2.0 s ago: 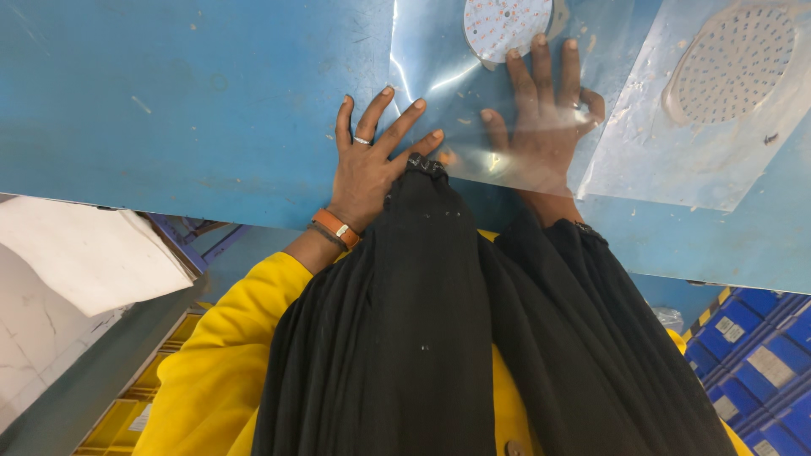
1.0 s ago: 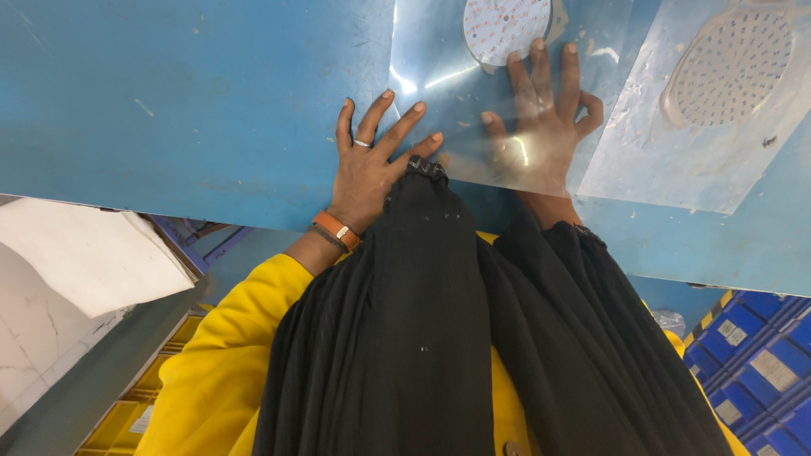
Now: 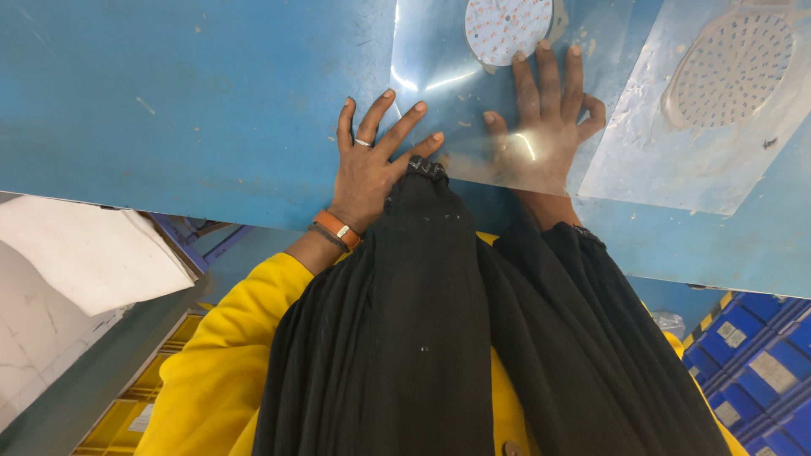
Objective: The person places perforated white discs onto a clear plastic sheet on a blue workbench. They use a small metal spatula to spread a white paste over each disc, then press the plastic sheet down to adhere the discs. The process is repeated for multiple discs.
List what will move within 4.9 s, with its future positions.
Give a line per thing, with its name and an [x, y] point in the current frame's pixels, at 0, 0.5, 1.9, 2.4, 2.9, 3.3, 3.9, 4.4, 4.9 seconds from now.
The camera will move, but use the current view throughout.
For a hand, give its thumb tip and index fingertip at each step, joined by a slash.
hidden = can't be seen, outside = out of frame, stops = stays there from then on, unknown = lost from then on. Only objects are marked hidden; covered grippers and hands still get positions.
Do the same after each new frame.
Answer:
clear plastic stencil sheet: [504, 85] [504, 85] [506, 87] [495, 84] [479, 84] [481, 88] stops
perforated white disc: [509, 27] [509, 27] [494, 32] [494, 32] [494, 32] [494, 32] [488, 35] stops
left hand: [435, 174]/[443, 140] [437, 175]/[444, 141] [418, 168]/[444, 141] [418, 166]/[437, 140] [423, 159]/[427, 139] stops
right hand: [487, 109]/[520, 61] [489, 110]/[520, 61] [489, 131]/[521, 79] [509, 184]/[527, 134] [503, 193]/[514, 150] [486, 125]/[503, 77] [479, 121]/[505, 69] stops

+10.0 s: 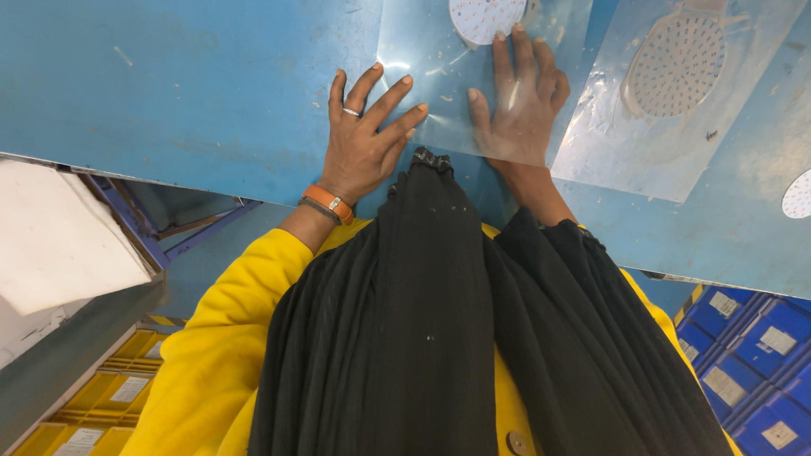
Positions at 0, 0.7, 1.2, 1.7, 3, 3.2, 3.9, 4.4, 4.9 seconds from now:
clear plastic stencil sheet: [479, 70] [479, 70] [479, 72] [479, 72] [474, 68] [473, 68] [457, 57] [469, 37] [475, 30]
right hand: [470, 93]/[501, 40] [470, 94]/[502, 39] [469, 95]/[503, 38] [468, 92]/[504, 38] [479, 167]/[497, 118] [483, 186]/[491, 147] [540, 165]/[537, 155] [537, 170]/[543, 172] [519, 106]/[537, 77]

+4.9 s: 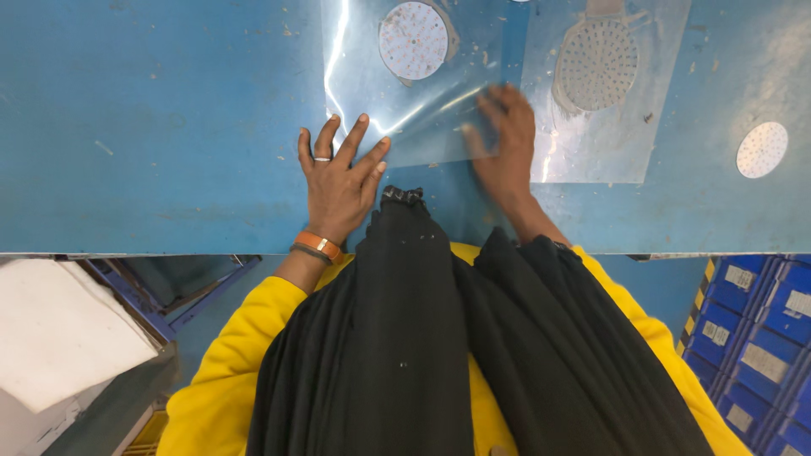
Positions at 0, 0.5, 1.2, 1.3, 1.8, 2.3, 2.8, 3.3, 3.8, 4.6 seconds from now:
clear plastic stencil sheet: [412, 73] [420, 85] [425, 105] [425, 105] [425, 108] [424, 110] [425, 111] [426, 114] [425, 114] [427, 106]
perforated white disc: [413, 41] [416, 34] [420, 46] [421, 49] [422, 54] [424, 59] [424, 61] [424, 64] [427, 66] [437, 34]
right hand: [467, 130]/[477, 103] [441, 77]/[455, 48] [446, 71]/[455, 48] [445, 71]/[455, 49] [445, 69]/[454, 50] [445, 66]/[457, 54] [441, 71]/[456, 59] [441, 73]/[455, 60] [448, 75]/[458, 59] [460, 91]/[468, 58]

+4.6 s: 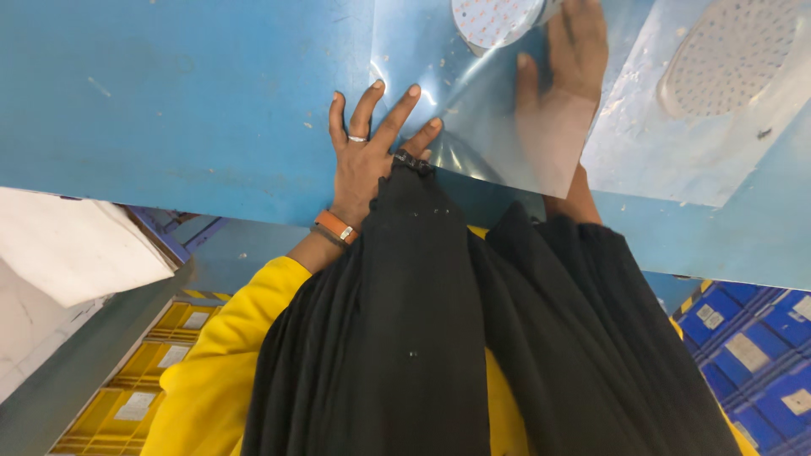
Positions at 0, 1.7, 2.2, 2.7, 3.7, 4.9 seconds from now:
clear plastic stencil sheet: [484, 79] [506, 14] stops
left hand: [426, 153]/[441, 126] [442, 136]/[456, 110] [447, 142]/[463, 112] [445, 143]/[463, 109] [444, 145]/[457, 113] [445, 142]/[453, 110]

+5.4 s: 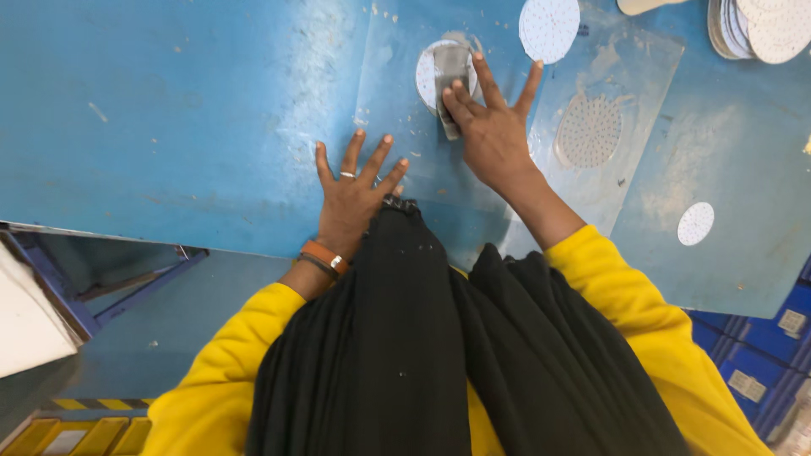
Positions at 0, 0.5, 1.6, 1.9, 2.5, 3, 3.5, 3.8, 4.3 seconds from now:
small metal spatula: [450, 91] [509, 45] [448, 102] [441, 75] [464, 118] [436, 90] [445, 113] [458, 65] [455, 113]
right hand: [475, 118]/[450, 92] [508, 48]/[507, 37] [475, 100]/[450, 92] [465, 73]/[445, 56] [477, 118]/[450, 110] [465, 83]/[440, 73] [470, 107]/[449, 106] [480, 62]/[454, 58] [469, 121]/[461, 111]

